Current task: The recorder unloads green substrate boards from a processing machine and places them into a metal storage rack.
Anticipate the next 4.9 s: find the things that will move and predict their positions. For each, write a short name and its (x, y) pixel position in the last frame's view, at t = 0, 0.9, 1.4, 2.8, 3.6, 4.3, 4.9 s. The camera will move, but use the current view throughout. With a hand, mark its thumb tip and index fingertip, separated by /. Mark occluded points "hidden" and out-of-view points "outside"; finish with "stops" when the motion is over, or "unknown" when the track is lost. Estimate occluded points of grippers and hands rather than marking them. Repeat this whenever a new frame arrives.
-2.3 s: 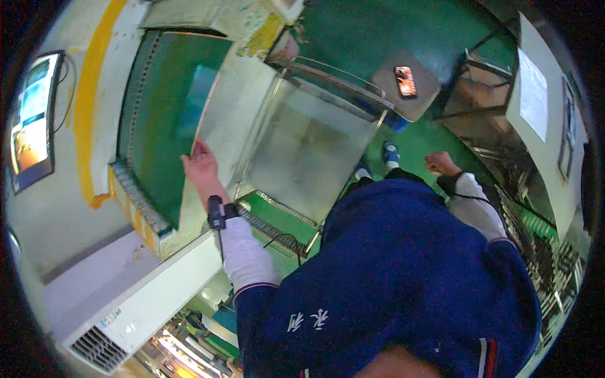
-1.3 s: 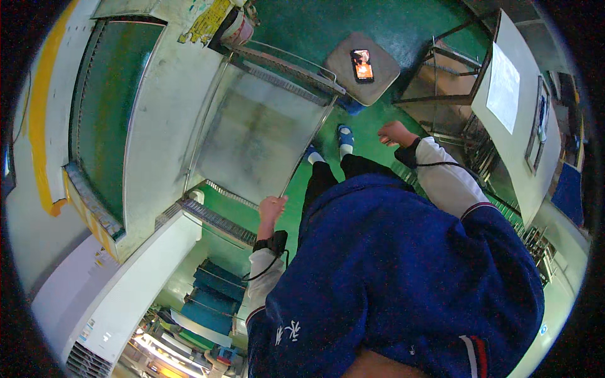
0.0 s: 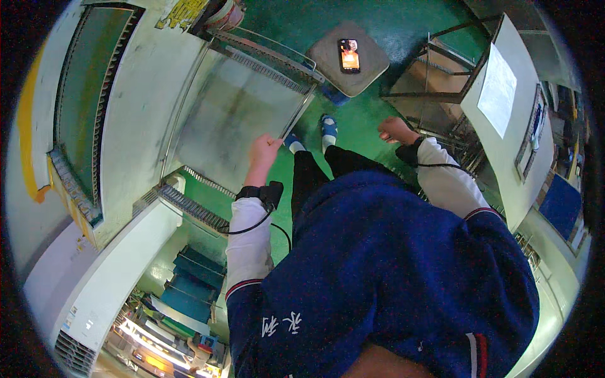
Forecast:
slotted metal rack: (238, 132) (238, 132) (238, 132) (241, 142) (246, 137) stops
left hand: (281, 142)/(271, 145) (243, 209)/(244, 217) (241, 212)/(246, 216) (165, 173)/(161, 172) (166, 164)/(162, 165) stops
right hand: (379, 129)/(381, 131) (362, 120)/(367, 122) (359, 124)/(364, 127) (287, 67)/(300, 61) (295, 85)/(312, 80) (298, 84)/(311, 83) (301, 84)/(316, 83)

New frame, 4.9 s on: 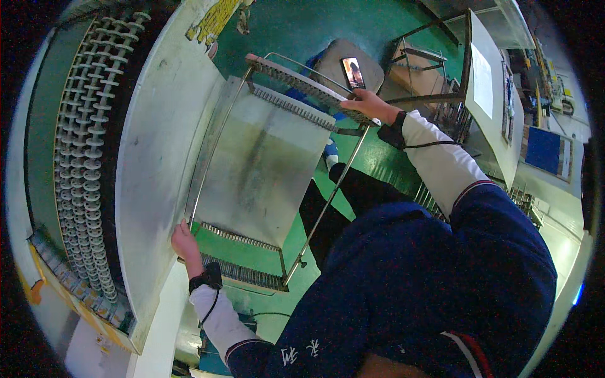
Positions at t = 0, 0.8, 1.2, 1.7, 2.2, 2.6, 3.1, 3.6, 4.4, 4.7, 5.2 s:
slotted metal rack: (272, 176) (269, 180) (329, 204) (445, 272) (432, 309) (417, 333) (405, 347) (411, 329) (413, 305) stops
left hand: (184, 223)/(183, 228) (227, 270)/(226, 272) (258, 285)/(252, 288) (477, 313)/(476, 310) (498, 297)/(502, 292) (472, 335)/(475, 332) (448, 347)/(450, 345) (445, 325)/(447, 323) (439, 301)/(440, 299) stops
right hand: (343, 105)/(351, 102) (344, 116)/(352, 114) (433, 192)/(423, 196) (461, 322)/(448, 321) (403, 371)/(396, 371) outside outside (389, 367)/(385, 367) (396, 341)/(392, 341) stops

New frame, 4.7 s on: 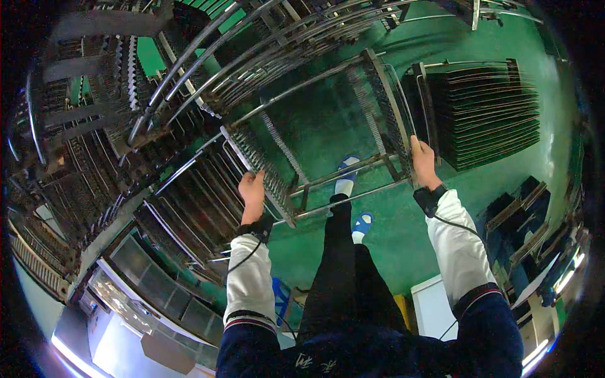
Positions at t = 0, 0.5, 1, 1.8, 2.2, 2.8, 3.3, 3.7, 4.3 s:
slotted metal rack: (320, 140) (318, 140) (358, 177) (356, 261) hidden outside (160, 361) (156, 287) (161, 255)
left hand: (262, 171)/(259, 180) (262, 171)/(258, 180) (282, 188)/(270, 197) (297, 377)/outside unknown
right hand: (414, 139)/(413, 153) (411, 140)/(411, 154) (456, 212)/(450, 221) (418, 268)/(419, 260) (473, 337)/(497, 321) outside (219, 369)/(224, 369) (190, 283)/(197, 278) (187, 260)/(195, 249)

